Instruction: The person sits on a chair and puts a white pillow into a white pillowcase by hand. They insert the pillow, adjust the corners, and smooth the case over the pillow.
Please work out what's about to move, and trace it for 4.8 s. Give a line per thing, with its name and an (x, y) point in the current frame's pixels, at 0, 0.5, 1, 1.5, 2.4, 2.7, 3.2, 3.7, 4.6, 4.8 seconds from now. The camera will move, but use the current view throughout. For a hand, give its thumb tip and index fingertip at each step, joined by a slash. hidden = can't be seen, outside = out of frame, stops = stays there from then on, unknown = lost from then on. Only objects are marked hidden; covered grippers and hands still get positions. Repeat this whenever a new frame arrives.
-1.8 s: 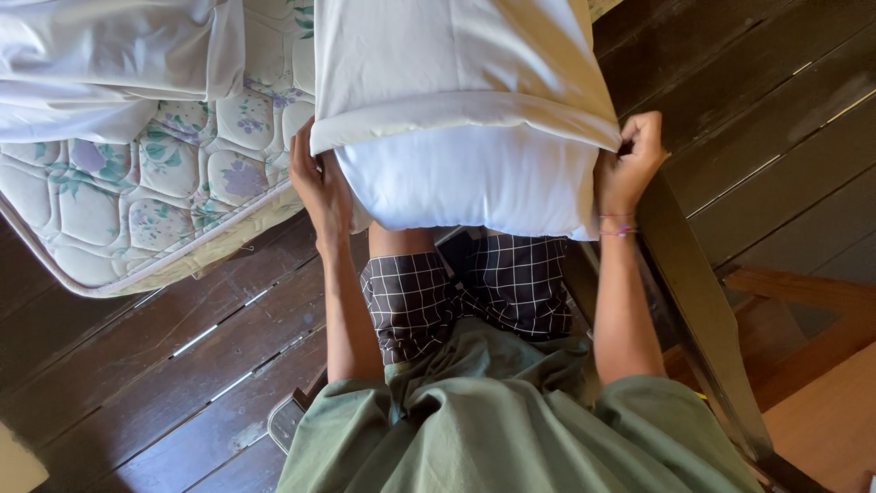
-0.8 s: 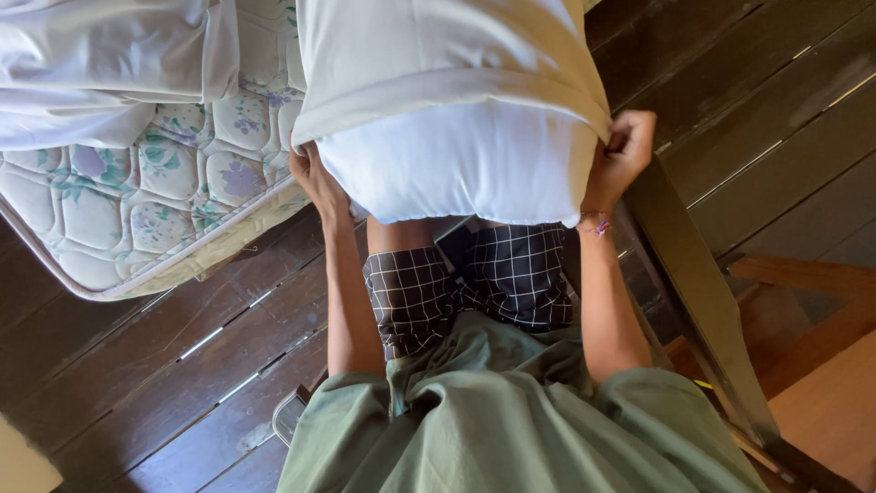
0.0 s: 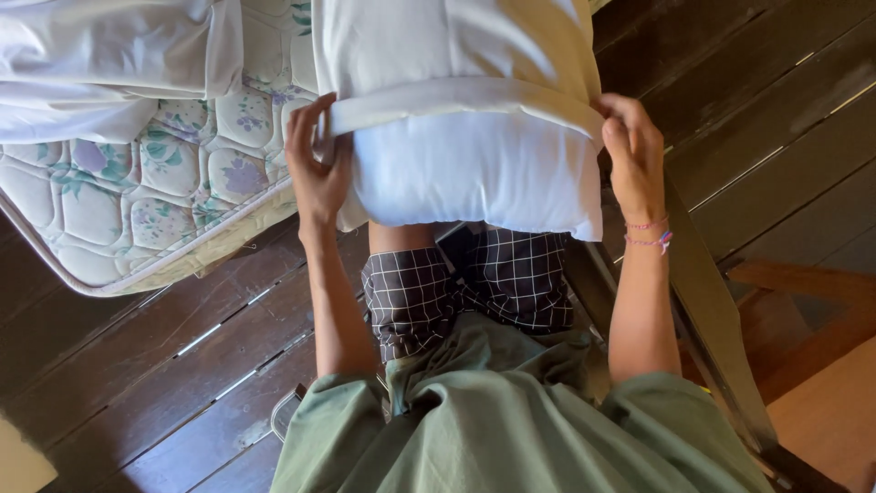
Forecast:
white pillow: (472, 170) (465, 185) (465, 209) (466, 210) (462, 222) (457, 243) (453, 237) (456, 240) (472, 211) (512, 165)
white pillowcase: (457, 58) (455, 74) (452, 99) (454, 99) (450, 106) (441, 116) (447, 115) (454, 125) (455, 98) (488, 66)
left hand: (347, 133)/(333, 94) (352, 158)/(346, 147) (323, 178)/(330, 175) (317, 174)/(323, 185) (313, 179)/(315, 180) (304, 204)/(311, 208) (310, 196)/(313, 208) (329, 215)/(329, 214) (370, 201)/(342, 179) (393, 175)/(361, 156)
right hand: (602, 128)/(594, 102) (579, 156)/(592, 150) (586, 167)/(592, 172) (609, 174)/(610, 189) (584, 185)/(583, 189) (550, 203)/(548, 220) (579, 197)/(579, 206) (575, 201)/(585, 200) (565, 184)/(590, 175) (613, 118)/(645, 128)

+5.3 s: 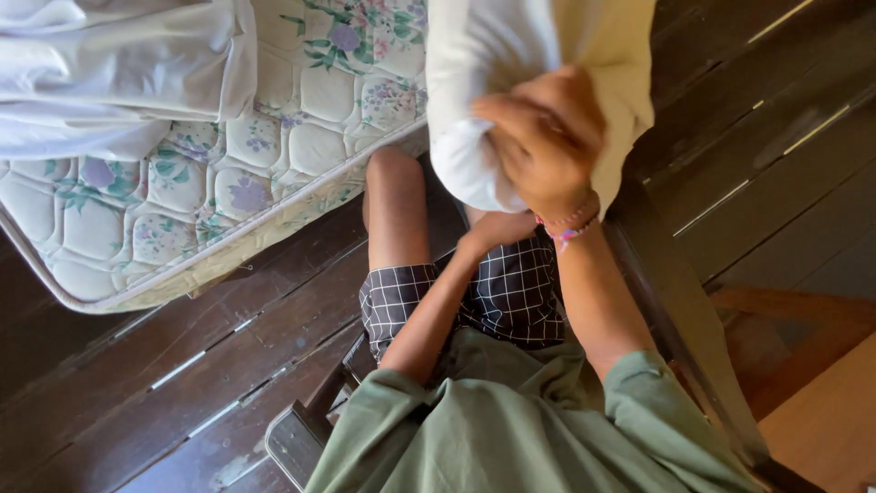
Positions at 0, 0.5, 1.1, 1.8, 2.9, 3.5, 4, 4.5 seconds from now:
white pillow: (468, 162) (494, 168) (481, 171) (465, 205) (447, 225) (530, 226) hidden hidden
white pillowcase: (547, 62) (450, 68) (450, 75) (458, 109) (451, 136) (447, 141) (445, 156) (449, 152)
left hand: (537, 214)/(537, 211) (328, 197)/(328, 186) (376, 172)/(378, 162) (331, 179)/(340, 181) (335, 218)/(337, 218) (305, 206)/(306, 216) (342, 229)/(326, 228) (307, 243)/(301, 244)
right hand: (488, 112)/(476, 109) (375, 205)/(353, 174) (579, 143)/(572, 124) (596, 167)/(593, 172) (572, 223)/(573, 216) (599, 199)/(601, 193) (539, 225)/(553, 215) (601, 211)/(609, 220)

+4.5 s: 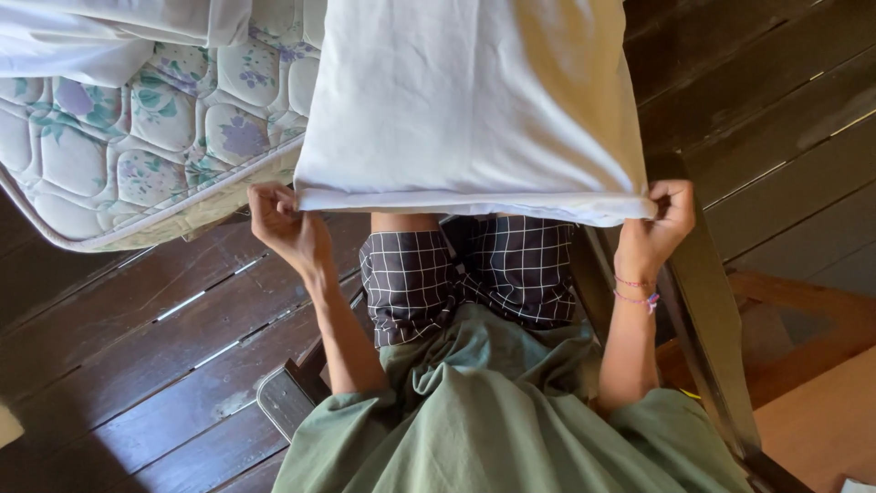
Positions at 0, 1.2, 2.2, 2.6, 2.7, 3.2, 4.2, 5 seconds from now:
white pillowcase: (471, 104) (469, 133) (462, 156) (461, 159) (458, 157) (469, 119) (480, 19) (484, 63)
left hand: (304, 195)/(296, 196) (313, 223)/(310, 223) (304, 229)/(267, 221) (281, 236)/(282, 229) (293, 246)/(292, 226) (352, 140)/(337, 117) (379, 118)/(343, 81) (318, 158)/(295, 124)
right hand: (635, 189)/(643, 200) (629, 228)/(644, 243) (624, 253)/(644, 253) (619, 258)/(632, 253) (587, 277)/(599, 248) (574, 130)/(598, 99) (554, 116)/(605, 60) (671, 149)/(666, 169)

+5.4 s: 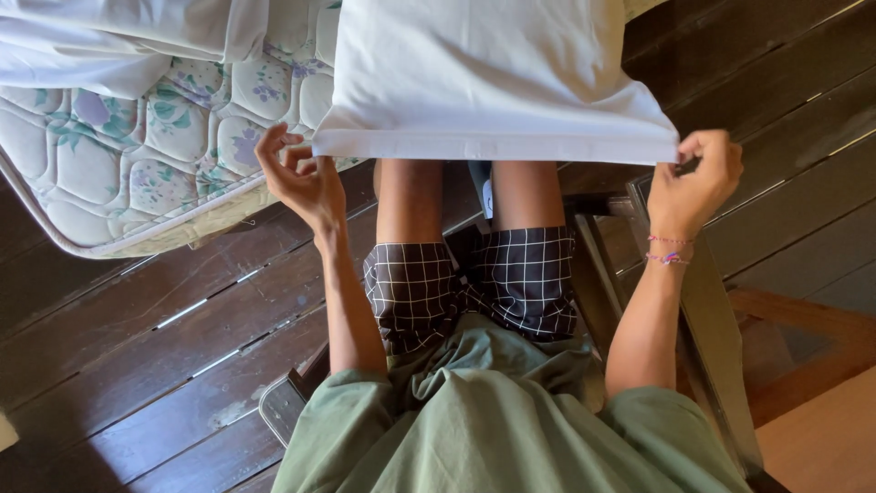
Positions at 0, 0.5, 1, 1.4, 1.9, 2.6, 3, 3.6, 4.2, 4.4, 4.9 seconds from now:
left hand: (326, 143)/(285, 124) (326, 168)/(293, 138) (359, 170)/(358, 158) (356, 136)/(363, 137) (346, 150)/(351, 158) (412, 152)/(373, 124) (385, 147)/(384, 126) (376, 144)/(397, 146) (359, 142)/(393, 142) (349, 142)/(387, 141) (373, 146)/(395, 149)
right hand: (669, 160)/(679, 151) (629, 164)/(639, 148) (602, 180)/(617, 143) (439, 169)/(445, 133) (416, 135)/(405, 132) (410, 105)/(402, 100) (416, 102)/(404, 101) (433, 128)/(418, 122) (432, 126)/(413, 131) (434, 132)/(409, 137) (425, 125)/(428, 128)

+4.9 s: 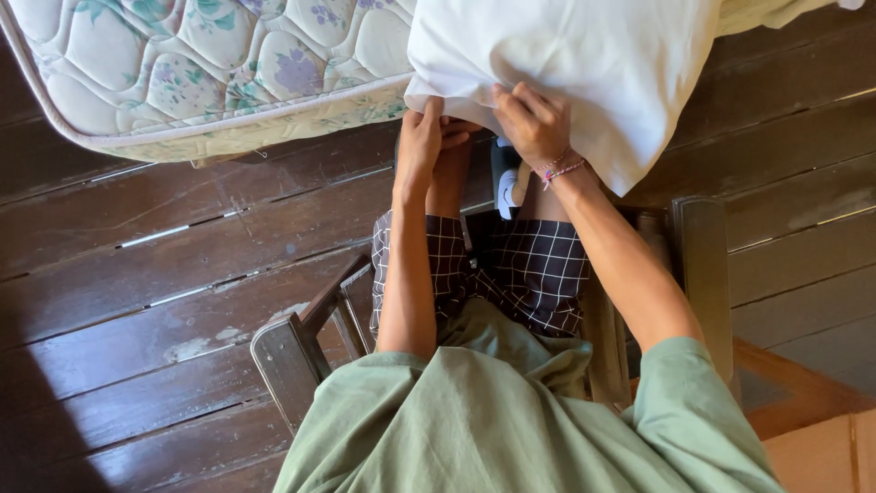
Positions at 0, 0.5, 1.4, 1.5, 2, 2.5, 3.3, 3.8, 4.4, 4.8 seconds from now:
white pillowcase: (564, 66) (562, 66) (562, 68) (562, 69) (563, 68) (559, 64) (561, 75) (561, 83) (558, 79) (548, 77)
left hand: (435, 98)/(452, 108) (429, 94)/(449, 101) (430, 94)/(450, 100) (427, 92)/(449, 99) (471, 104)/(436, 89) (461, 100)/(429, 81) (472, 105)/(442, 77) (484, 117)/(453, 91) (478, 116)/(438, 84) (461, 102)/(417, 70)
right hand: (492, 90)/(495, 94) (488, 100)/(483, 98) (483, 102)/(483, 105) (483, 103)/(482, 106) (491, 115)/(479, 113) (556, 125)/(551, 94) (486, 115)/(475, 117) (487, 118)/(474, 130) (485, 119)/(480, 120) (500, 149)/(492, 156)

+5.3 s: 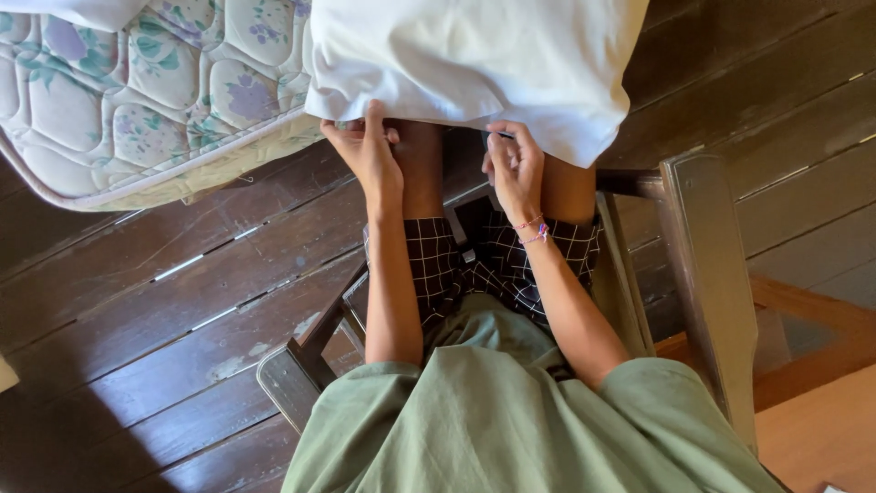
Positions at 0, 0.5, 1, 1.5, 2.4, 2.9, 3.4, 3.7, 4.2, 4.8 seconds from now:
left hand: (374, 102)/(330, 105) (460, 154)/(458, 139) (452, 125)/(469, 121) (463, 126)/(470, 115) (463, 130)/(462, 130) (461, 131)/(463, 136) (463, 124)/(469, 131) (462, 121)/(468, 126) (458, 114)/(468, 117) (463, 111)/(475, 109)
right hand: (493, 137)/(487, 130) (498, 111)/(495, 130) (478, 110)/(482, 126) (480, 112)/(487, 125) (479, 112)/(485, 129) (483, 112)/(488, 132) (477, 121)/(484, 133) (523, 119)/(505, 148) (580, 128)/(563, 130) (496, 125)/(500, 135)

